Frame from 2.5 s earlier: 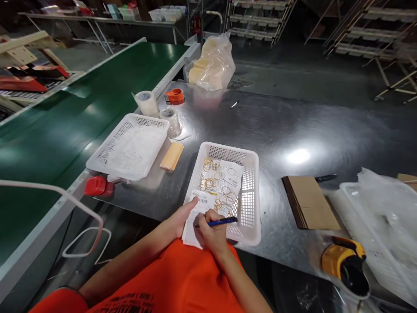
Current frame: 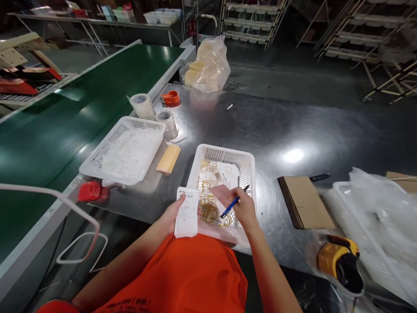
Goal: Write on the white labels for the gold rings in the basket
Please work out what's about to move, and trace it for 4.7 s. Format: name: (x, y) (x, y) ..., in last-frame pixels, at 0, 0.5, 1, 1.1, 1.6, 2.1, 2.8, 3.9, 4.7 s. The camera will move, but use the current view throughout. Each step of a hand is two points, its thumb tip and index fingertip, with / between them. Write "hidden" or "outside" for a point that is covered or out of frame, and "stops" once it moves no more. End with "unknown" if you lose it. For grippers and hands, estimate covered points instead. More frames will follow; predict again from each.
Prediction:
blue pen: (234, 203) (223, 198) (230, 203) (214, 207) (221, 216) (217, 226) (215, 226) (213, 225) (231, 209)
stack of white labels: (187, 212) (180, 204) (185, 207) (193, 212) (193, 215) (192, 215) (193, 216) (192, 217) (187, 212)
white barcode label: (222, 196) (204, 186) (210, 205) (196, 211) (193, 215) (193, 214) (193, 215) (192, 216) (187, 212)
left hand: (186, 195)/(198, 202) (180, 188)/(192, 194) (185, 187)/(202, 195) (189, 188)/(207, 196) (194, 196)/(207, 205) (193, 197)/(209, 203) (194, 198)/(209, 205) (193, 199)/(207, 205) (187, 196)/(199, 201)
right hand: (234, 200)/(231, 198) (225, 197)/(224, 194) (219, 194)/(228, 196) (210, 200)/(218, 202) (217, 204)/(215, 198) (195, 217)/(205, 231) (197, 218)/(206, 233) (196, 217)/(204, 231) (225, 198)/(223, 194)

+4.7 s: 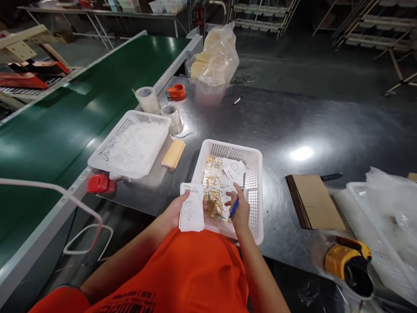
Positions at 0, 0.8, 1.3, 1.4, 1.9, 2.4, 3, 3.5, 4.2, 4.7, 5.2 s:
blue pen: (235, 206) (246, 207) (210, 215) (215, 216) (220, 217) (217, 218) (218, 219) (217, 217) (218, 218) (237, 203) (237, 203)
white barcode label: hidden (228, 194) (197, 206) (196, 207) (197, 210) (196, 211) (196, 212) (196, 212) (197, 212) (192, 209) (193, 211)
left hand: (191, 191)/(203, 197) (192, 187)/(204, 193) (198, 191)/(212, 199) (197, 190)/(212, 199) (199, 193)/(212, 201) (199, 194)/(211, 204) (198, 194)/(210, 202) (198, 195)/(209, 203) (198, 195)/(210, 204) (193, 191)/(205, 200) (198, 194)/(204, 202)
right hand: (230, 195)/(228, 191) (238, 198)/(243, 202) (208, 207)/(209, 207) (211, 206)/(211, 202) (200, 209)/(211, 223) (202, 209)/(210, 224) (202, 210)/(210, 224) (202, 209)/(211, 223) (202, 211)/(210, 224) (239, 203)/(238, 199) (240, 203)/(235, 200)

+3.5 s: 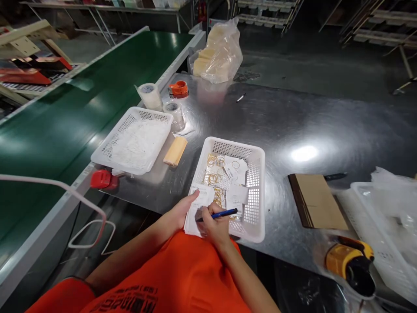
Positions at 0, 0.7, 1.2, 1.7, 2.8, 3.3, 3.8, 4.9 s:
blue pen: (220, 214) (221, 215) (238, 201) (239, 201) (224, 205) (241, 220) (246, 200) (253, 200)
stack of white labels: (198, 210) (198, 210) (194, 205) (195, 208) (202, 217) (202, 212) (198, 206) (196, 204)
white barcode label: hidden hidden (232, 202) (234, 198) (203, 214) (203, 210) (198, 205) (196, 203)
left hand: (200, 192)/(211, 200) (200, 192)/(212, 201) (195, 188)/(207, 198) (200, 191)/(206, 199) (207, 189)/(220, 205) (204, 189)/(220, 203) (204, 195)/(212, 201) (197, 182)/(216, 197)
right hand: (205, 206)/(213, 220) (204, 208)/(212, 221) (241, 202)/(240, 197) (241, 201)/(237, 199) (216, 201)/(214, 203) (227, 204)/(217, 206) (244, 195)/(241, 189) (244, 199)/(249, 198)

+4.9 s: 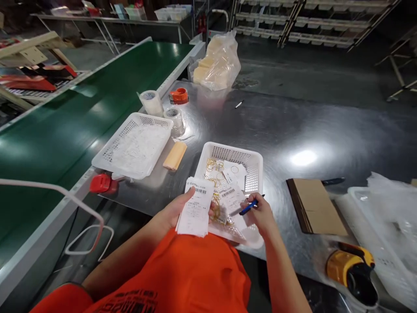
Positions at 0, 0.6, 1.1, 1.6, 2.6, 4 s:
blue pen: (251, 204) (239, 215) (215, 215) (227, 218) (219, 222) (219, 220)
white barcode label: (235, 205) (222, 203) (199, 209) (198, 210) stops
left hand: (196, 186)/(214, 201) (199, 191)/(208, 192) (201, 195)/(210, 201) (200, 195)/(209, 203) (201, 198)/(213, 204) (201, 199)/(212, 206)
right hand: (242, 203)/(247, 203) (230, 206)/(237, 208) (212, 207)/(214, 207) (214, 209)/(205, 217) (202, 212)/(209, 227) (202, 213)/(210, 226)

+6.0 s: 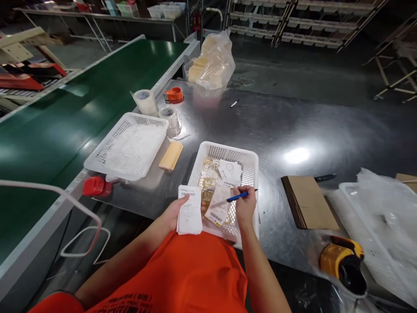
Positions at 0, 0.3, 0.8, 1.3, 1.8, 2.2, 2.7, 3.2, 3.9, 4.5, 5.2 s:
blue pen: (241, 195) (236, 205) (234, 202) (224, 199) (211, 226) (217, 225) (209, 212) (227, 206) (224, 212) stops
stack of white labels: (190, 210) (193, 205) (187, 203) (187, 209) (191, 216) (195, 222) (194, 223) (196, 220) (196, 222) stops
white barcode label with yellow mark: (219, 204) (223, 177) (211, 184) (196, 197) (194, 220) (196, 220) (195, 221) (196, 218) (196, 221) stops
left hand: (192, 195)/(202, 200) (193, 187)/(209, 193) (193, 190)/(199, 191) (197, 196)/(202, 197) unknown
right hand: (235, 188)/(239, 191) (227, 196)/(234, 197) (229, 199)/(231, 194) (228, 194)/(219, 194) (204, 215)/(198, 218) (213, 215)/(209, 218) (209, 206)/(208, 201) (211, 199)/(209, 206) (207, 199)/(211, 215) stops

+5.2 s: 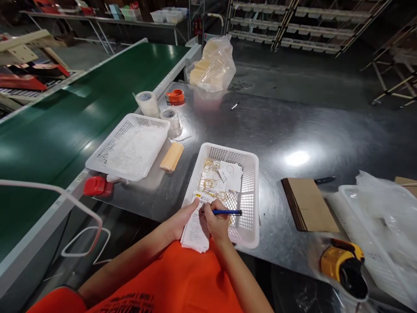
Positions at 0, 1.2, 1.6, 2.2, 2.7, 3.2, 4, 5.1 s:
blue pen: (222, 211) (228, 188) (221, 185) (215, 197) (218, 201) (239, 213) (215, 224) (217, 219)
stack of white labels: (196, 223) (186, 213) (184, 211) (199, 214) (198, 215) (196, 215) (194, 218) (196, 220)
white barcode label with yellow mark: (196, 223) (186, 213) (184, 211) hidden hidden hidden hidden hidden
white barcode label with yellow mark: hidden (229, 172) (227, 172) (199, 204) (199, 212) (197, 213) (195, 218) (196, 219)
left hand: (201, 200)/(214, 208) (185, 193)/(198, 204) (183, 191)/(196, 201) (205, 195)/(206, 196) (202, 200)/(212, 207) (199, 193)/(211, 203) (198, 199)/(212, 207) (199, 200)/(211, 207)
right hand: (207, 202)/(212, 216) (228, 184)/(229, 179) (227, 182)/(226, 181) (205, 187)/(205, 194) (212, 192)/(209, 188) (227, 198)/(216, 200) (197, 213)/(205, 226) (199, 215)/(207, 224)

